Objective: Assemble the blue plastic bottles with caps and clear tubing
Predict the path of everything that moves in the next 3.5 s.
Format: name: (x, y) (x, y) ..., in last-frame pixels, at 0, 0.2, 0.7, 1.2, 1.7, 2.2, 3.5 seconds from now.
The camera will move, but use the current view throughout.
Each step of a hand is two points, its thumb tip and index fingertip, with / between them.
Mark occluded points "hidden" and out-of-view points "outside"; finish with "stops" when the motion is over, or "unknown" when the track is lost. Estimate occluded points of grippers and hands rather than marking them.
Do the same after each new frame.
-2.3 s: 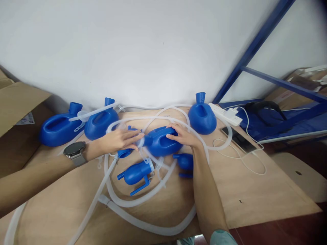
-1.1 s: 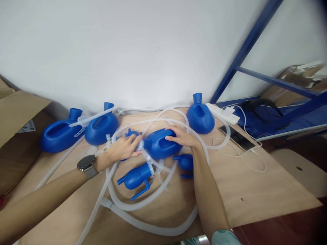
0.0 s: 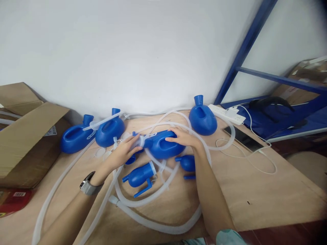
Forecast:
large blue plastic bottle: (166, 145) (166, 145) (166, 145) (166, 147) (165, 147) (166, 147) (171, 137)
clear corrugated tube with cap: (202, 141) (203, 140) (202, 141) (202, 140) (200, 139) (200, 139) (113, 140)
left hand: (142, 146)/(140, 134) (143, 145)/(140, 135) (147, 143)/(142, 138) (153, 135)/(153, 139) (151, 135)/(148, 140) (151, 136)/(147, 140) (106, 141)/(110, 138)
right hand: (165, 138)/(165, 133) (164, 138)/(165, 134) (163, 136)/(165, 135) (153, 136)/(155, 136) (154, 137)/(154, 136) (153, 138)/(155, 135) (168, 126)/(172, 121)

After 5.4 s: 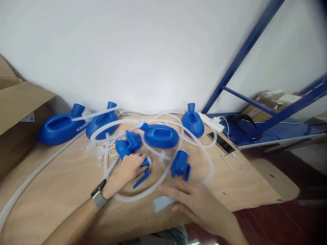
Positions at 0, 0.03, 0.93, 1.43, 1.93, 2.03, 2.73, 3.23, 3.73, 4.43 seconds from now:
clear corrugated tube with cap: (197, 142) (197, 137) (175, 109) (172, 109) (162, 109) stops
blue handled funnel with clear lid: (142, 165) (142, 164) (120, 117) (132, 118) (144, 133) (146, 135) (158, 150) (155, 140) (156, 139) (152, 131)
left hand: (144, 165)/(149, 157) (145, 163)/(149, 155) (102, 114)/(94, 102) (124, 130)/(108, 102) (132, 138)/(135, 134) (131, 138)/(139, 139) (153, 164)/(152, 146) (155, 151)/(141, 131) (145, 141)/(157, 133) (149, 137)/(146, 121)
right hand: (168, 205)/(154, 186) (173, 196)/(158, 180) (163, 123)/(158, 130) (170, 118)/(174, 132) (176, 119)/(180, 134) (177, 119)/(183, 135) (183, 121)/(186, 138) (182, 122)/(181, 139) (181, 118)/(182, 136) (182, 119)/(179, 136)

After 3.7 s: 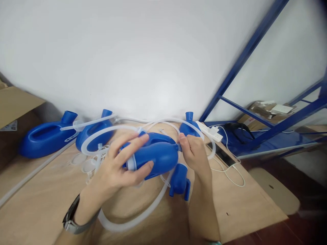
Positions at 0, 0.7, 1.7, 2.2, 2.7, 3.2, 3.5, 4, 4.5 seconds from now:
large blue plastic bottle: (161, 138) (161, 138) (161, 138) (161, 138) (161, 138) (161, 138) (161, 138) (161, 138) (162, 152)
clear corrugated tube with cap: (161, 121) (161, 121) (163, 121) (162, 120) (162, 120) (160, 120) (161, 119) (177, 125) (138, 128)
blue handled funnel with clear lid: (154, 159) (149, 147) (133, 140) (135, 143) (136, 140) (135, 140) (134, 140) (122, 139) (147, 144)
left hand: (141, 159)/(155, 154) (145, 155)/(143, 136) (137, 151)/(125, 128) (138, 155)/(128, 130) (140, 152)/(128, 130) (139, 152)/(129, 131) (138, 150)/(128, 129) (125, 146)/(109, 126) (149, 149)/(139, 141)
right hand: (181, 134)/(182, 152) (183, 135)/(180, 153) (173, 135)/(159, 142) (173, 138)/(164, 127) (165, 135)/(159, 143) (163, 136)/(159, 144) (162, 134)/(158, 142) (170, 138)/(163, 135) (167, 147)/(168, 138)

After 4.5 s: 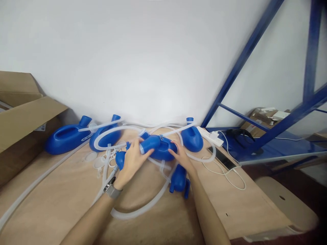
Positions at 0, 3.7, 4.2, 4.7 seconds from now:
large blue plastic bottle: (163, 151) (52, 198) stops
clear corrugated tube with cap: (143, 129) (79, 156) stops
blue handled funnel with clear lid: (150, 144) (8, 198) stops
blue handled funnel with white rim: (178, 179) (149, 172) (151, 163) (153, 168)
right hand: (169, 148)/(169, 141) (143, 183)/(147, 160) (145, 172)/(150, 153) (150, 169)/(155, 154)

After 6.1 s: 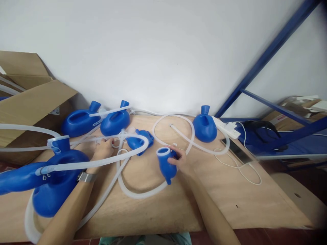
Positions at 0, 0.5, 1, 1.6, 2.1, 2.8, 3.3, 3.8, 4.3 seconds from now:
blue handled funnel with white rim: (167, 164) (166, 162) (166, 164) (165, 165) (168, 152) (175, 157) (172, 160) (168, 157) (162, 149)
clear plastic lid with strap: (112, 143) hidden hidden (159, 153) (158, 147) (159, 141) (148, 131) (141, 126) (137, 122)
right hand: (165, 159)/(164, 148) (163, 159)/(164, 146) (163, 160)/(164, 147) (158, 166)/(164, 146) (160, 163)/(170, 133) (170, 167)/(171, 150) (171, 171)/(165, 163) (165, 166)/(159, 154) (159, 159)/(156, 140)

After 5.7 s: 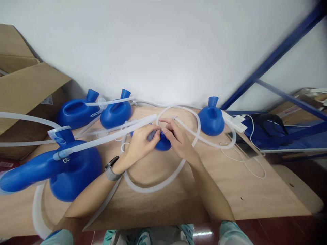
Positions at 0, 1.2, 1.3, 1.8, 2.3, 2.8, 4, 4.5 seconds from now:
blue handled funnel with white rim: (162, 141) (165, 142) (165, 142) (160, 139) (152, 154) (167, 162) (168, 152) (172, 141)
left hand: (159, 131)/(162, 132) (159, 133)/(167, 130) (161, 137)/(169, 134) (158, 136)/(157, 123) (155, 144)/(155, 136) (170, 156)/(171, 145) (157, 145)/(157, 144) unknown
right hand: (163, 128)/(158, 121) (165, 133)/(163, 129) (164, 132)/(163, 128) (168, 126)/(165, 125) (174, 142)/(168, 130) (175, 136)/(170, 125) (178, 137)/(174, 129) (150, 147)/(145, 134)

